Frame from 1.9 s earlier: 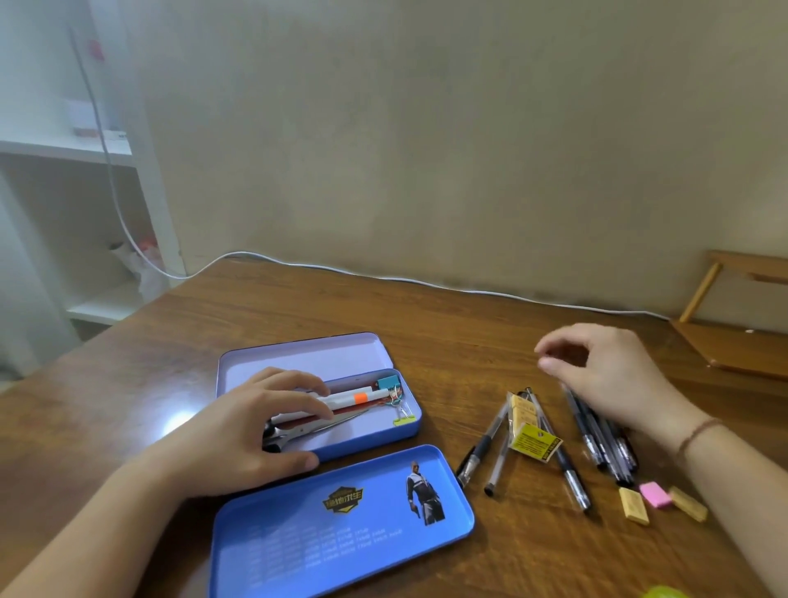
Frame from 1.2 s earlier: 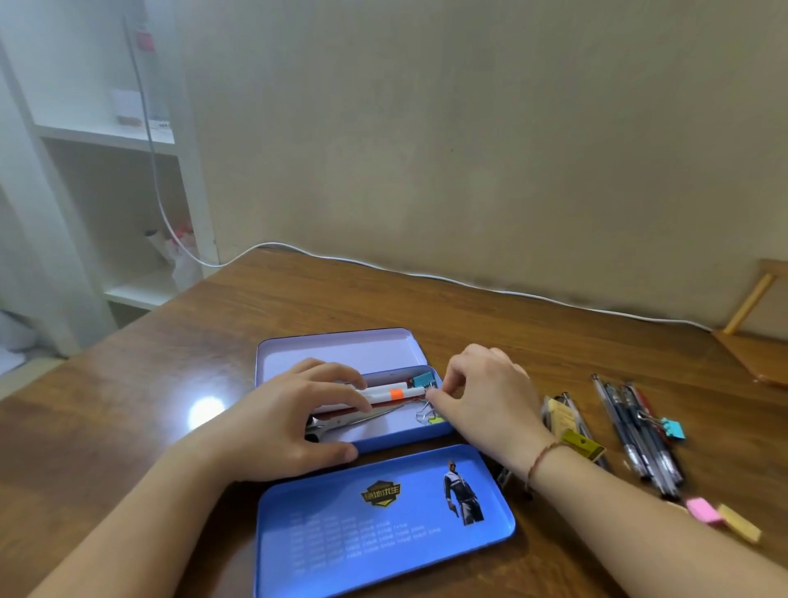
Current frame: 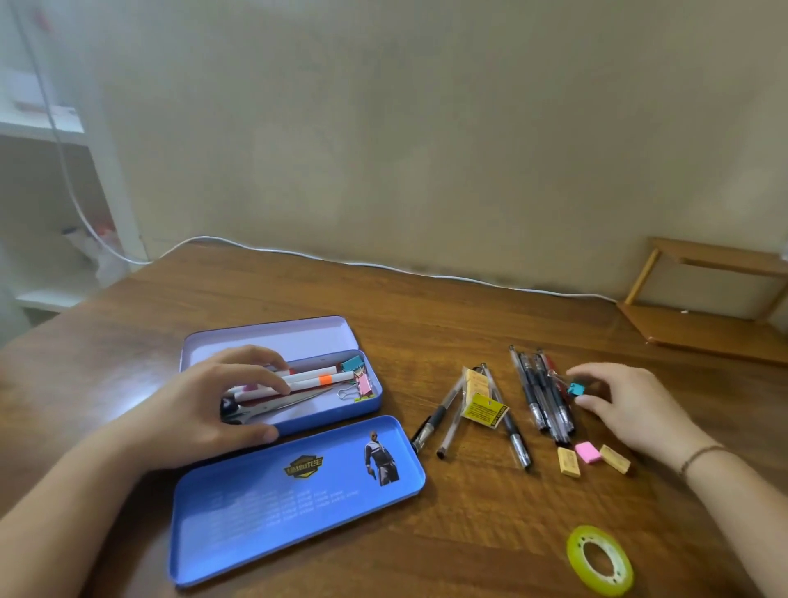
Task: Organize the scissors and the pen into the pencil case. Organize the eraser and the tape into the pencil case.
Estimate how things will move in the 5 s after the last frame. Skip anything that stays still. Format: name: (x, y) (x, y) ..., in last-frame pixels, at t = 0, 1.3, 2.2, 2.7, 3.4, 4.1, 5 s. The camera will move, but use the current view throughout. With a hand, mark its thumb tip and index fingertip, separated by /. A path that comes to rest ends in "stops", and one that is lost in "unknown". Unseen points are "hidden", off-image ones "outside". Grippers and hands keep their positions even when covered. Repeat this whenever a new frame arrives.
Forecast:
blue metal pencil case tray: (295, 496) (295, 496) (295, 496) (295, 496) (295, 496) (295, 496) (404, 507)
teal binder clip: (575, 388) (345, 406) stops
pack of yellow erasers: (481, 399) (481, 399) (481, 399) (492, 403) (350, 374) (285, 414) (310, 413)
black gel pen: (437, 415) (437, 415) (437, 415) (437, 415) (437, 415) (437, 415) (525, 464)
left hand: (278, 433)/(289, 397) (273, 436)/(287, 396) (337, 496)/(344, 468) (483, 432)/(496, 374) (339, 385)/(331, 371) (259, 446)/(262, 421) (397, 571)/(395, 554)
right hand: (576, 399)/(565, 370) (377, 373)/(379, 358) (504, 404)/(502, 397) (502, 379)/(504, 383) (352, 371)/(338, 370) (323, 402)/(295, 400) (521, 443)/(507, 434)

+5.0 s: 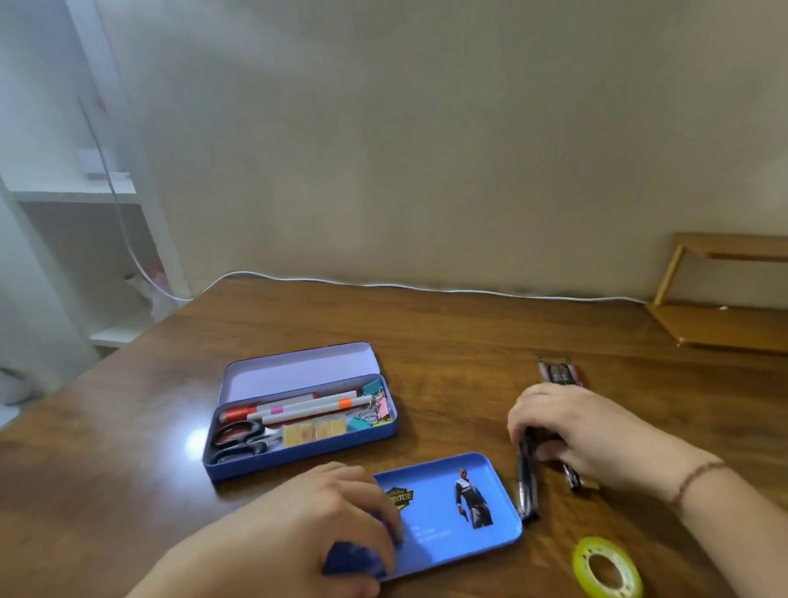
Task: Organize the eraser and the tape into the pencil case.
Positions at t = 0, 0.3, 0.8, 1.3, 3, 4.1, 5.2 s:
blue metal pencil case tray: (412, 518) (465, 506) stops
black gel pen: (526, 475) (556, 491) (447, 458) (448, 458) (438, 462) stops
black gel pen: (458, 453) (458, 453) (458, 453) (458, 453) (417, 447) (442, 472) (441, 470)
black gel pen: hidden hidden hidden (555, 447) hidden hidden (511, 413)
left hand: (397, 577)/(398, 562) (448, 553)/(455, 541) (431, 488)/(435, 465) (401, 476)/(426, 472) (478, 447)/(483, 444) (420, 485)/(425, 468) (463, 423)/(467, 419)
right hand: (533, 455)/(514, 445) (560, 469)/(538, 465) (466, 479)/(455, 444) (577, 487)/(577, 469) (491, 452)/(470, 412) (484, 459)/(490, 455) (527, 443)/(530, 378)

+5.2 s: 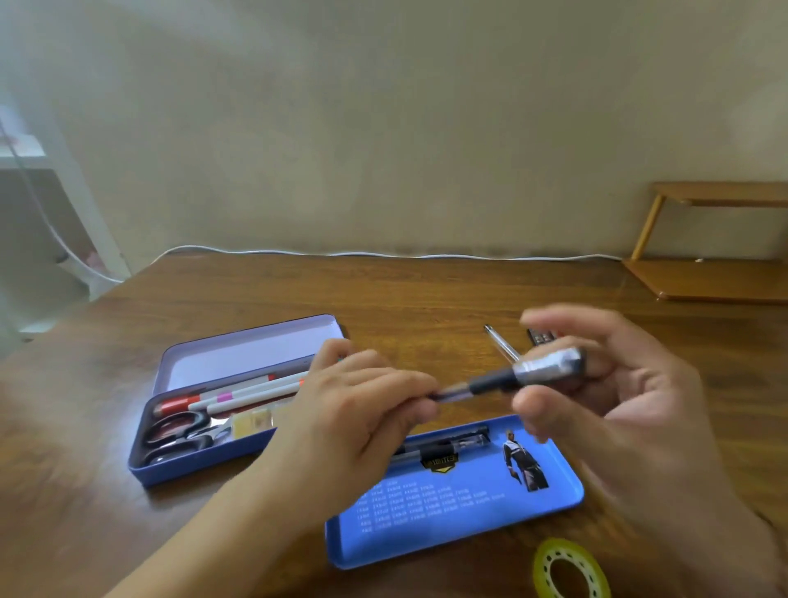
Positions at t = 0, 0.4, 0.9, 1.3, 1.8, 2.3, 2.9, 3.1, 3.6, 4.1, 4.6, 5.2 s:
black gel pen: (492, 381) (443, 411) (438, 450) (411, 478) (413, 466) stops
black gel pen: (505, 346) (505, 346) (505, 346) (505, 346) (518, 363) (446, 427) (418, 474) (419, 474) (412, 474) stops
black gel pen: (538, 348) (538, 348) (538, 348) (538, 348) hidden hidden hidden (550, 359) (446, 384) (429, 455) (411, 495) (415, 488)
left hand: (436, 397)/(441, 391) (356, 369)/(394, 361) (412, 441)/(406, 443) (390, 486)/(373, 480) (388, 475)/(387, 459) (348, 368)/(355, 373) (398, 498)/(387, 477) (410, 474)/(390, 467) (400, 406)/(402, 358) (394, 462)/(379, 456) (374, 505)/(357, 481) (394, 473)/(372, 463)
right hand: (516, 417)/(516, 334) (462, 417)/(433, 391) (461, 470)/(459, 452) (444, 489)/(439, 461) (524, 372)/(536, 358) (488, 427)/(488, 420) (468, 420)/(483, 420) (540, 379)/(584, 391) (501, 393)/(512, 407) (481, 442)/(488, 440) (463, 489)/(477, 487) (551, 383)/(597, 395)

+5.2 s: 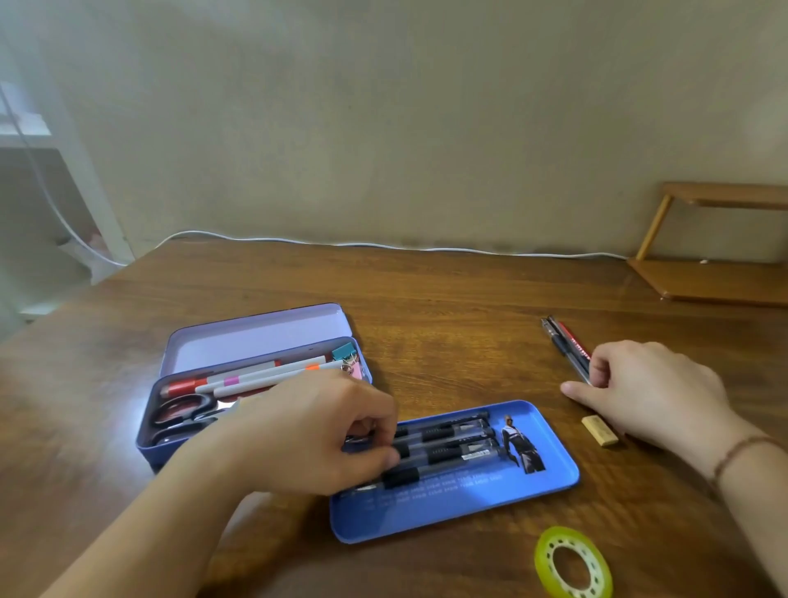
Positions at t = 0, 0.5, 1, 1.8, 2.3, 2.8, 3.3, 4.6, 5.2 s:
black gel pen: (573, 356) (494, 357) (451, 364) (428, 489) (428, 477) stops
black gel pen: (586, 362) (586, 362) (586, 362) (586, 362) (586, 362) (522, 313) (417, 356) (436, 493) (450, 488)
red pencil: (575, 342) (575, 342) (575, 342) (575, 342) (575, 342) (575, 342) (575, 342) (585, 349) (418, 507)
left hand: (402, 459)/(380, 448) (417, 394)/(423, 329) (453, 398)/(450, 390) (393, 493)/(405, 468) (410, 497)/(400, 463) (415, 381)/(420, 316) (441, 382)/(432, 381) (401, 523)/(411, 465) (414, 450)/(421, 430)
right hand: (556, 377)/(602, 390) (516, 359)/(525, 375) (460, 415)/(447, 361) (484, 471)/(471, 461) (533, 367)/(560, 379) (556, 343)/(562, 364) (451, 446)/(435, 393) (586, 365)/(600, 360) (469, 504)/(460, 496)

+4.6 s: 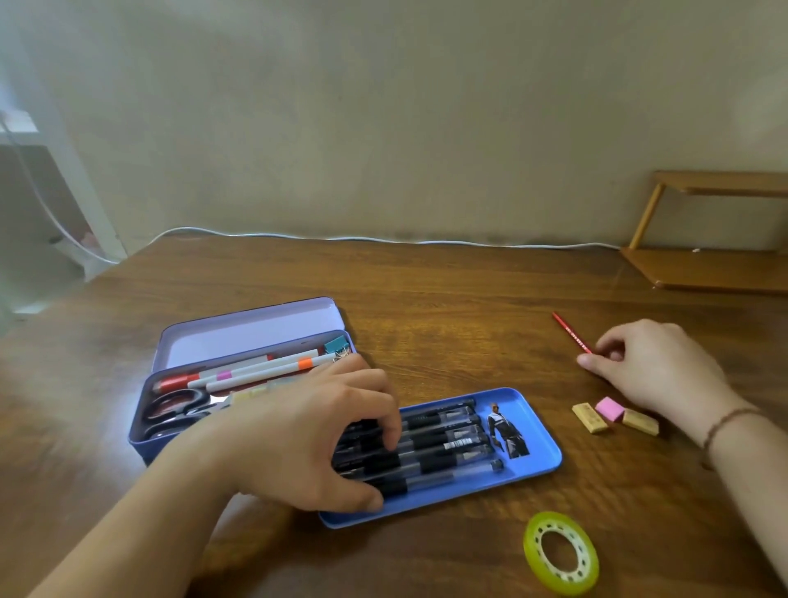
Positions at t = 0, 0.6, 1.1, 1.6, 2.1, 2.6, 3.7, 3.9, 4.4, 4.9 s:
red pencil: (576, 338) (408, 495) (441, 492) stops
yellow-green tape roll: (560, 552) (560, 552) (561, 537) (507, 411) stops
yellow eraser: (590, 418) (590, 418) (590, 418) (590, 418) (589, 418) (519, 437) (516, 445) stops
yellow eraser: (640, 422) (640, 422) (640, 422) hidden hidden hidden (639, 418) (644, 429) (542, 445) (532, 441)
left hand: (391, 511)/(402, 454) (404, 440)/(411, 419) (443, 513)/(474, 450) (437, 520)/(473, 436) (436, 521)/(474, 435) (437, 519)/(472, 437) (497, 569)/(529, 461) (500, 571)/(527, 455) (509, 571)/(525, 445) (514, 566)/(523, 447)
right hand: (577, 354)/(592, 349) (459, 492)/(450, 484) (522, 569)/(548, 502) (497, 441)/(483, 389) (584, 446)/(568, 408) (525, 446)/(488, 438) (626, 431)/(621, 404) (629, 435)/(620, 419) (521, 433)/(531, 432) (518, 448)/(530, 439)

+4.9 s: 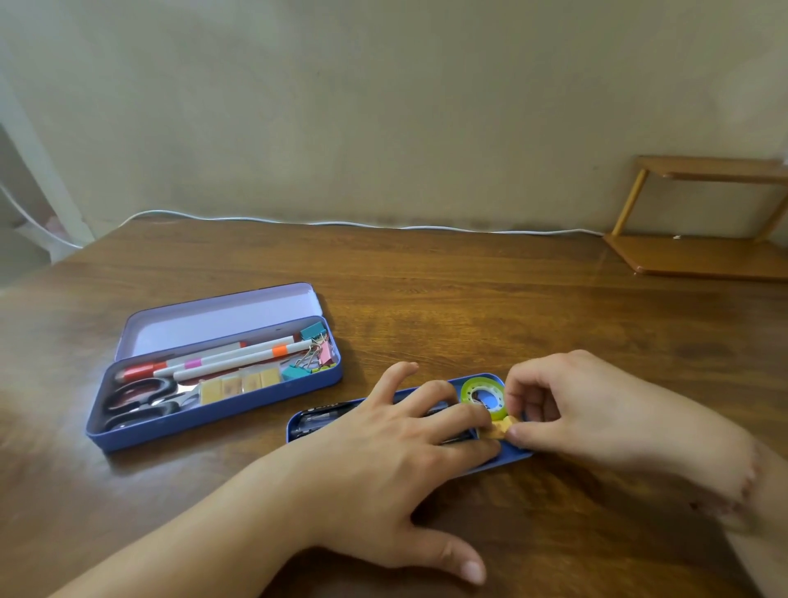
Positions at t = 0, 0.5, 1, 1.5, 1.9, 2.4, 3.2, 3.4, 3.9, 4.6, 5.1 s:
blue metal pencil case tray: (414, 436) (414, 436) (414, 436) (414, 436) (414, 436) (414, 436) (414, 436) (414, 436) (397, 453) (180, 363) (187, 362)
pink eraser: hidden hidden (568, 399) (461, 392) (463, 409) (498, 446) (506, 448) stops
left hand: (489, 553)/(501, 432) (490, 558)/(502, 432) (476, 515)/(484, 387) (454, 384)/(467, 389) (454, 393)/(457, 416) (446, 394)/(446, 378) (455, 443)/(447, 382) (405, 515)/(402, 376) (341, 535)/(343, 398) (128, 438)/(135, 333) (135, 433)/(139, 322)
right hand: (497, 434)/(508, 424) (515, 420)/(518, 396) (554, 408)/(551, 400) (468, 414)/(476, 396) (464, 406)/(477, 407) (497, 460)/(496, 440) (515, 478)/(465, 410) (524, 492)/(464, 349) (508, 486)/(456, 343) (307, 380)/(276, 283) (305, 374)/(272, 285)

